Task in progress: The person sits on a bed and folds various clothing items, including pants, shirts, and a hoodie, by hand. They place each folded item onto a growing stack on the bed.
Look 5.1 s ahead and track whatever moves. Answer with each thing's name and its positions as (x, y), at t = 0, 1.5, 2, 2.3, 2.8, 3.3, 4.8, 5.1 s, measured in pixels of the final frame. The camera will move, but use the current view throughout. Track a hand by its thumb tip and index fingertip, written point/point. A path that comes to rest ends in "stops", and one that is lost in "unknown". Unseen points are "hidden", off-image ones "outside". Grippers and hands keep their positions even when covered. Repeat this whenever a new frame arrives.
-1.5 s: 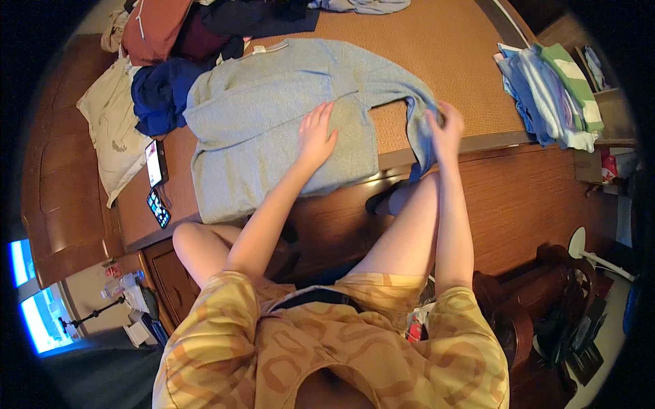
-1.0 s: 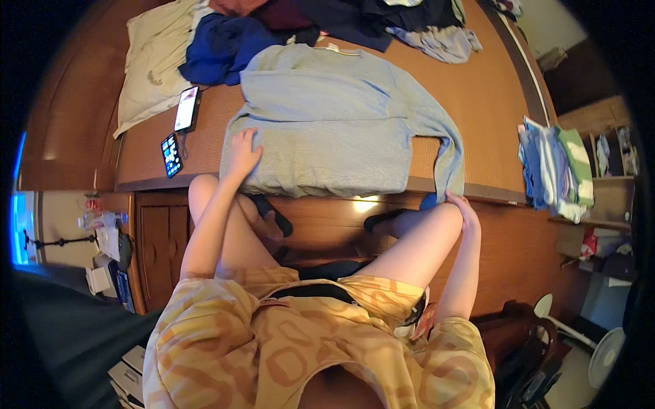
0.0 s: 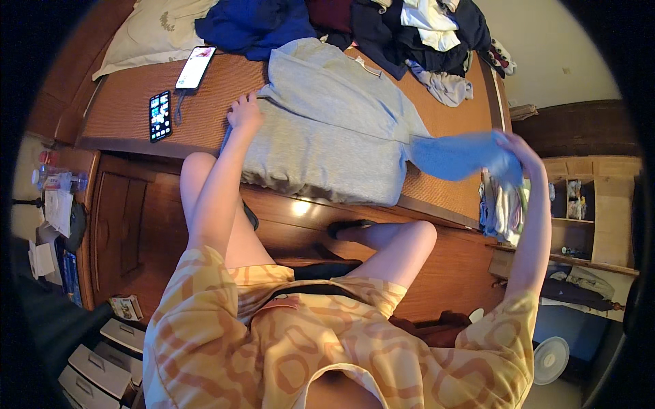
grey sweatshirt: (327, 128) (327, 125) (327, 126) (326, 128) (325, 139) (327, 159) (333, 137) (342, 150)
left hand: (261, 115)/(251, 92) (304, 74)/(287, 77) (255, 123)/(243, 106) (243, 163)/(228, 155) (247, 182)/(249, 178) (229, 187)/(241, 186) (252, 159)/(252, 138) (278, 179)/(274, 175)
right hand: (498, 142)/(493, 133) (392, 146)/(397, 135) (401, 187)/(402, 190) (375, 204)/(378, 200) (351, 217)/(352, 204) (392, 226)/(382, 221) (401, 168)/(404, 173) (432, 153)/(435, 157)

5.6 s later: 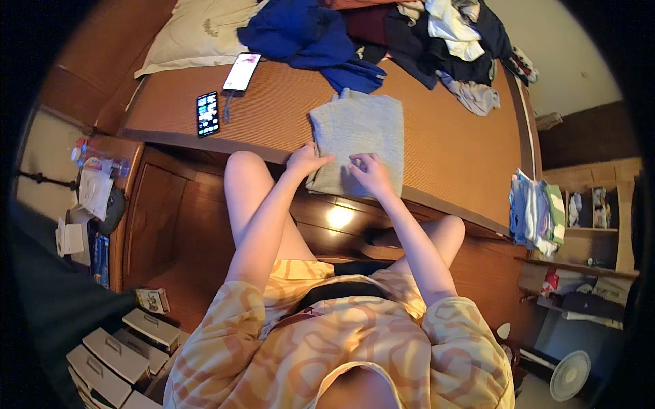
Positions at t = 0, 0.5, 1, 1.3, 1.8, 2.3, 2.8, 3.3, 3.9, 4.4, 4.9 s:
grey sweatshirt: (358, 138) (362, 144) (372, 156) (432, 172) (579, 168) (552, 207) (553, 209) stops
grey sweatpants with daisy patch: (467, 8) (467, 8) (467, 8) (467, 8) (467, 8) (467, 8) (467, 8) (467, 8) outside outside (469, 67)
left hand: (334, 156)/(315, 150) (344, 164)/(322, 144) (347, 189)/(347, 193) (329, 165)/(333, 167) (308, 157)/(312, 156) (308, 151)/(310, 152) (300, 153)/(291, 131) (320, 139)/(304, 122) (318, 146)/(299, 131) (315, 142)/(298, 126) (315, 141)/(298, 126)
right hand: (348, 164)/(354, 158) (377, 188)/(362, 193) (394, 184)/(393, 182) (469, 183)/(463, 178) (597, 185)/(595, 181) (556, 228)/(550, 228) (559, 233)/(568, 242) (523, 89)/(536, 90) outside unknown

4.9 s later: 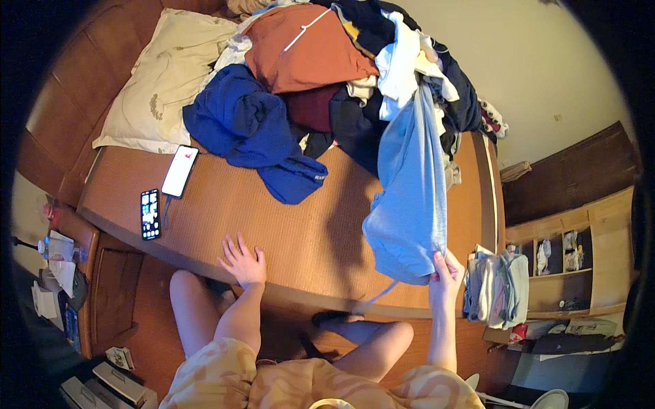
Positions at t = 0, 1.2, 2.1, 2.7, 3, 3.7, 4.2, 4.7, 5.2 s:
grey sweatpants with daisy patch: (411, 199) (321, 364) (251, 328) (232, 318) (270, 298) (291, 270) stops
left hand: (255, 248)/(237, 234) (328, 361)/(330, 324) (190, 348)/(200, 307) (135, 357)/(131, 296) (159, 315)/(165, 269) (213, 209)/(193, 190) (204, 177)/(207, 172) (225, 227)/(230, 204) (187, 182)/(181, 152)
right hand: (439, 251)/(431, 246) outside/(321, 398) (342, 289)/(346, 269) (319, 253)/(314, 235) (382, 265)/(388, 252) (408, 276)/(408, 261) (438, 274)/(437, 266) (412, 270)/(417, 254) (425, 284)/(426, 280)

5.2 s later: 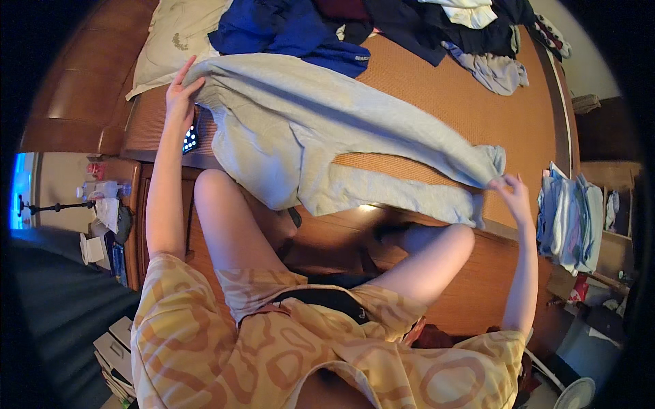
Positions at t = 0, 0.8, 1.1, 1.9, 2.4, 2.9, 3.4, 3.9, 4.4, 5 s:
grey sweatpants with daisy patch: (317, 138) (325, 145) (339, 132) (331, 133) (344, 141) (343, 147) (362, 143) (380, 153) (390, 156) (382, 160)
left hand: (205, 80)/(197, 58) (229, 87)/(227, 75) (219, 70)/(209, 56) (254, 94)/(238, 77) (246, 127)/(226, 107) (220, 127)/(213, 119) (240, 139)/(246, 140) (212, 149)/(197, 138) (226, 149)/(222, 146) (206, 156)/(204, 147)
right hand: (495, 185)/(496, 182) (483, 177)/(487, 173) (537, 190)/(544, 175) (545, 192)/(544, 187) (472, 213)/(475, 215) (555, 206)/(547, 204) (503, 209)/(508, 210) (516, 233)/(521, 227) (523, 215)/(531, 217) (526, 225)/(525, 228)

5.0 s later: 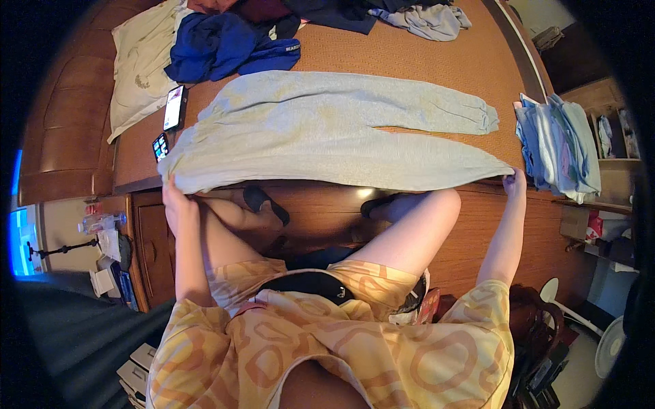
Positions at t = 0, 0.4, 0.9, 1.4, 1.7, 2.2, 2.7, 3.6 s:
grey sweatpants with daisy patch: (327, 133) (346, 105) (339, 107) (293, 118) (272, 135) (274, 136) (236, 157) (259, 150)
left hand: (175, 174)/(174, 168) (173, 105)/(166, 101) (239, 125)/(223, 105) (256, 155)/(254, 141) (222, 128)/(231, 130) (249, 134)/(220, 132) (219, 129)/(241, 137) (245, 138)/(255, 134)
right hand: (510, 162)/(509, 165) (509, 107)/(505, 103) (489, 121)/(496, 122) (439, 40)/(466, 27) (241, 145)/(237, 120) (403, 117)/(415, 123) (232, 135)/(240, 116) (315, 151)/(341, 136)

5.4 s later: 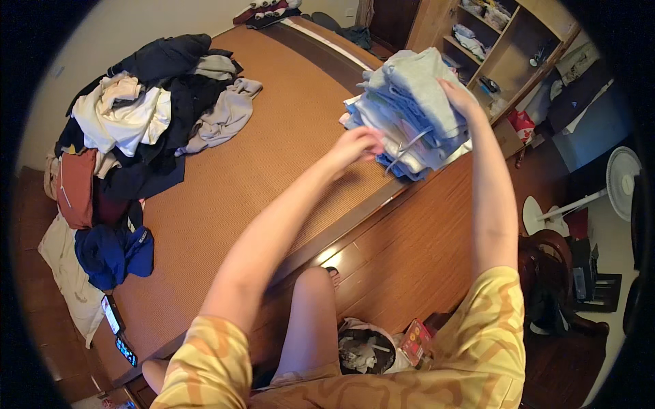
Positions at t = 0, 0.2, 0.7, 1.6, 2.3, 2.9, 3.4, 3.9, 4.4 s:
grey sweatpants with daisy patch: (422, 87) (414, 81) (430, 80) (435, 75) stops
cream-white garment: (121, 89) (121, 89) (121, 89) (137, 60) (88, 147) (149, 304) (190, 313) (154, 351) (124, 330)
left hand: (378, 139)/(383, 135) (265, 215)/(272, 210) (176, 311)/(167, 305) (181, 309)/(167, 308) (179, 307)/(165, 307) (177, 305)/(163, 305) (224, 313)/(213, 297) (94, 328)/(99, 319) (69, 337)/(71, 325)
right hand: (431, 79)/(436, 78) (419, 68)/(438, 58) (416, 97)/(421, 63) (149, 82)/(166, 62) (110, 133)/(117, 125) (172, 265)/(176, 250) (207, 296)/(202, 286) (199, 292)/(206, 289) (132, 198)/(155, 223)

